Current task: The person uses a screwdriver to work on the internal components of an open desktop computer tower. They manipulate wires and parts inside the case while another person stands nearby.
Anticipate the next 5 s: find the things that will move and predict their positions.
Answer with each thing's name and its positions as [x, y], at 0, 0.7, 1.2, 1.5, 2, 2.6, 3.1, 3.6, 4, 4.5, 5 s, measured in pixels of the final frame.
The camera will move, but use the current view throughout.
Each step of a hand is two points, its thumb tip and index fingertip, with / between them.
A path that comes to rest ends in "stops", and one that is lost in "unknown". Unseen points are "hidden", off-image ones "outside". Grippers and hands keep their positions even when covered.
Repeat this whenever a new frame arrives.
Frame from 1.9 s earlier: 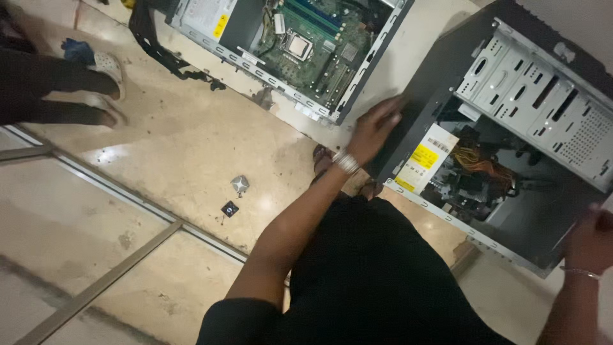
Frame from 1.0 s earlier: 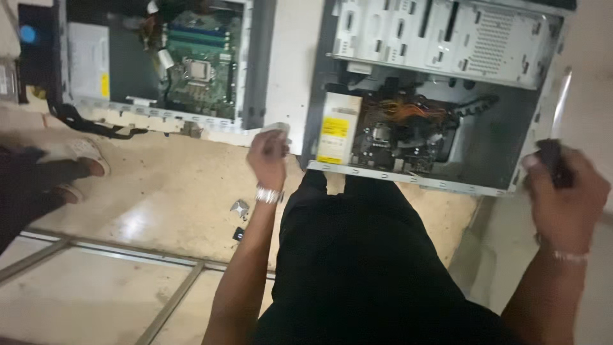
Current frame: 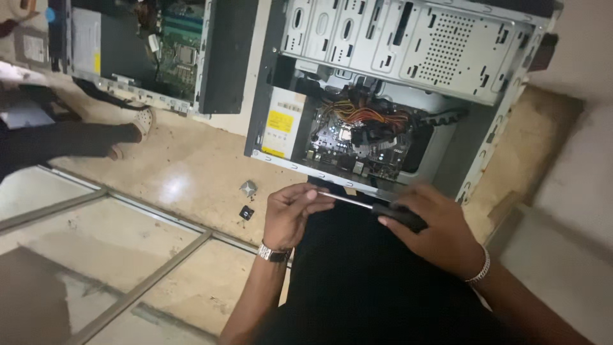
black-handled screwdriver: [375, 209] [374, 184] [371, 189] [368, 191] [364, 184] [376, 175] [410, 166] [492, 175] [465, 175] [433, 172] [398, 165]
black CPU cooler fan with blue center: [372, 140] [372, 140] [372, 140] [372, 140] [372, 140] [372, 140] [370, 135] [368, 131] [363, 123] [356, 125] [355, 125]
small metal screw: [315, 192] [308, 163] [306, 168] [306, 174] [298, 160] [312, 157] [333, 137] [423, 142] hidden hidden hidden
left hand: [314, 196]/[316, 191] [308, 172]/[310, 162] [311, 180]/[313, 168] [307, 184]/[309, 173] [299, 171]/[306, 158] [309, 166]/[311, 149] [314, 151]/[334, 137] [374, 170]/[361, 170] [359, 155]/[347, 158] [335, 149]/[333, 157] [341, 141]/[348, 147]
right hand: [385, 226]/[388, 208] [388, 200]/[397, 185] [384, 210]/[393, 196] [385, 207]/[393, 199] [384, 205]/[387, 195] [393, 198]/[409, 185] [425, 184]/[449, 176] [501, 193]/[534, 184] [470, 191]/[481, 176] [435, 188]/[441, 177] [395, 179]/[395, 166]

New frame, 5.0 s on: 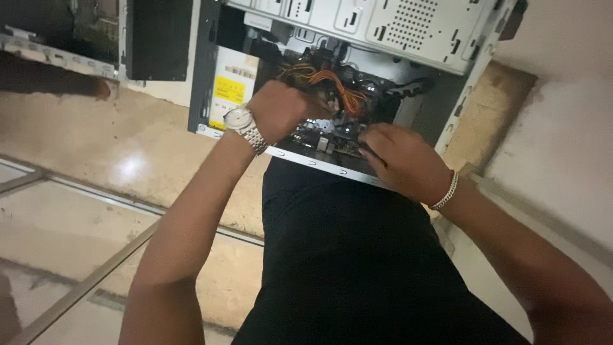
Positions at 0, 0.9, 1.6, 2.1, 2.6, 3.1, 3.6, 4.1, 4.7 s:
black-handled screwdriver: [366, 142] [457, 115] [418, 91] [392, 84] [383, 84] [381, 72] [377, 72] [377, 67] [381, 71]
black CPU cooler fan with blue center: [320, 97] [348, 76] [345, 78] hidden hidden hidden hidden hidden hidden
left hand: [304, 115]/[312, 122] [338, 115]/[361, 119] [350, 117]/[357, 110] [347, 118]/[352, 112] [346, 127]/[348, 121] [375, 90]/[369, 88] [369, 102]/[366, 95] [383, 86]/[364, 92] [381, 87]/[368, 102]
right hand: [363, 157]/[362, 143] [462, 134]/[476, 119] [410, 100]/[419, 83] [389, 95]/[393, 78] [384, 96]/[387, 78] [379, 88]/[400, 69] [372, 78]/[413, 73] [380, 84]/[405, 79] [373, 78]/[410, 81]

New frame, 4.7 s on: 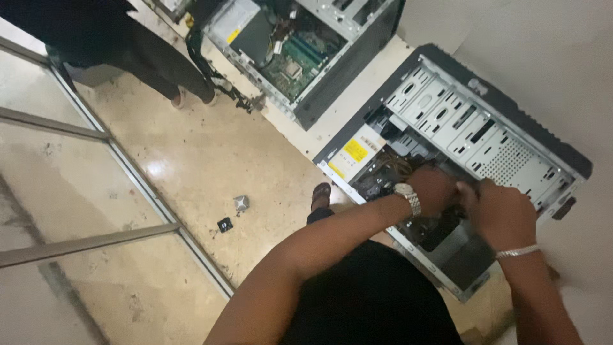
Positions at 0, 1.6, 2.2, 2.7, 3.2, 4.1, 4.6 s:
black-handled screwdriver: [466, 192] [463, 182] [459, 181] [525, 218] [475, 211] [362, 195] [321, 168]
small metal screw: hidden hidden hidden hidden hidden [314, 132] [286, 120]
left hand: [460, 202]/[445, 208] [439, 211]/[435, 209] [445, 207]/[439, 205] [394, 182]/[410, 180] [315, 153]/[315, 149] [318, 138]/[320, 135] [283, 127]/[284, 122]
right hand: [459, 193]/[483, 209] [457, 191]/[481, 195] [454, 189]/[480, 192] [529, 213]/[539, 233] [590, 221]/[566, 210] [355, 209]/[356, 193] [334, 192]/[342, 194]

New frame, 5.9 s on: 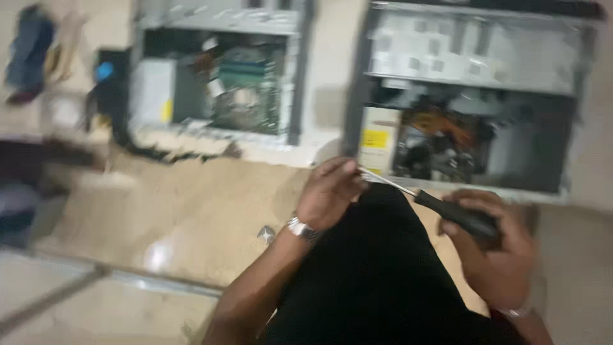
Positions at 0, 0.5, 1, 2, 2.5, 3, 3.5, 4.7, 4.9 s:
black-handled screwdriver: [425, 199] [511, 182] [482, 170] [424, 161] [421, 160] [406, 162] [408, 162] [414, 160] [421, 160]
small metal screw: [358, 167] [460, 147] hidden hidden hidden hidden hidden hidden hidden
left hand: [353, 170]/[356, 170] [377, 145]/[371, 138] [402, 145]/[399, 142] [356, 132]/[371, 132] [360, 134]/[374, 133] [402, 180]/[405, 153] [402, 174]/[404, 170] [420, 174]/[419, 145] [412, 170]/[405, 171]
right hand: [448, 226]/[462, 212] [525, 206]/[558, 192] [479, 187]/[497, 169] [425, 173]/[419, 158] [421, 171]/[418, 156] [411, 176]/[421, 166] [404, 175]/[434, 192] [413, 167]/[429, 174] [412, 174]/[437, 168]

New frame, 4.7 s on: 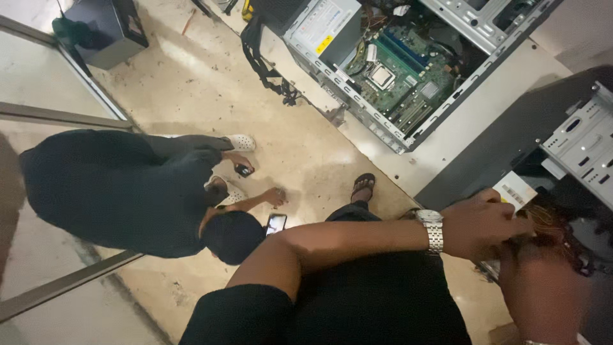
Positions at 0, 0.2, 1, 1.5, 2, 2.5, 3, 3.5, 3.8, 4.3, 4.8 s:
black-handled screwdriver: [511, 245] [515, 248] [504, 242] [510, 243] [501, 241] [510, 241] [567, 284] [602, 321] outside outside outside
left hand: [512, 262]/[536, 237] [507, 254]/[499, 249] [506, 259]/[532, 241] [497, 255]/[517, 246] [505, 245]/[501, 248] [487, 247]/[532, 235] [502, 217]/[511, 197] [405, 185]/[411, 184] [425, 181]/[429, 173] [432, 172]/[442, 168] [475, 197]/[471, 196]
right hand: [507, 250]/[516, 267] [496, 255]/[524, 266] [510, 246]/[524, 266] [495, 251]/[519, 263] [504, 254]/[511, 265] [506, 243]/[510, 268] [582, 293]/[591, 341] outside outside/[586, 335] outside outside

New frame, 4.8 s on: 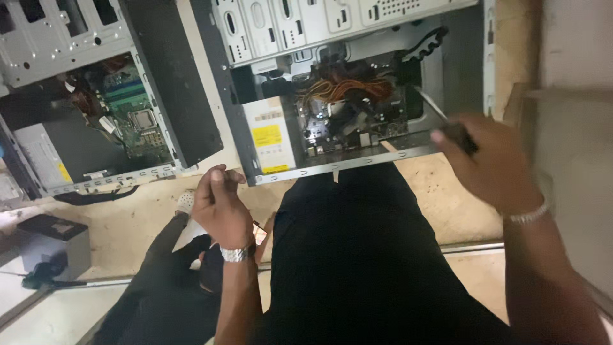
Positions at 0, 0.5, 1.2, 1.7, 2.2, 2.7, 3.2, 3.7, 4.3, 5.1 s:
black-handled screwdriver: [448, 127] [287, 174] [260, 195] [266, 194] [271, 189] [266, 203] [265, 209] [262, 214] [255, 215] [257, 211]
black CPU cooler fan with blue center: [351, 117] [346, 118] [340, 120] [338, 118] [339, 117] [338, 115] [338, 114] [342, 111] [339, 110] [337, 113]
left hand: [217, 176]/[225, 170] [231, 170]/[256, 175] [214, 194]/[232, 197] [223, 191]/[240, 195] [230, 186]/[249, 187] [225, 197]/[243, 202] [229, 201]/[245, 206] [228, 204]/[246, 209] [221, 205]/[238, 210] [224, 203]/[238, 211]
right hand: [436, 144]/[445, 147] [337, 136]/[341, 134] [336, 149]/[343, 109] [349, 119]/[347, 111] [345, 114]/[343, 111] [332, 148]/[330, 109] [337, 150]/[323, 110] [339, 146]/[336, 110] [329, 149]/[336, 116] [337, 133]/[341, 129]

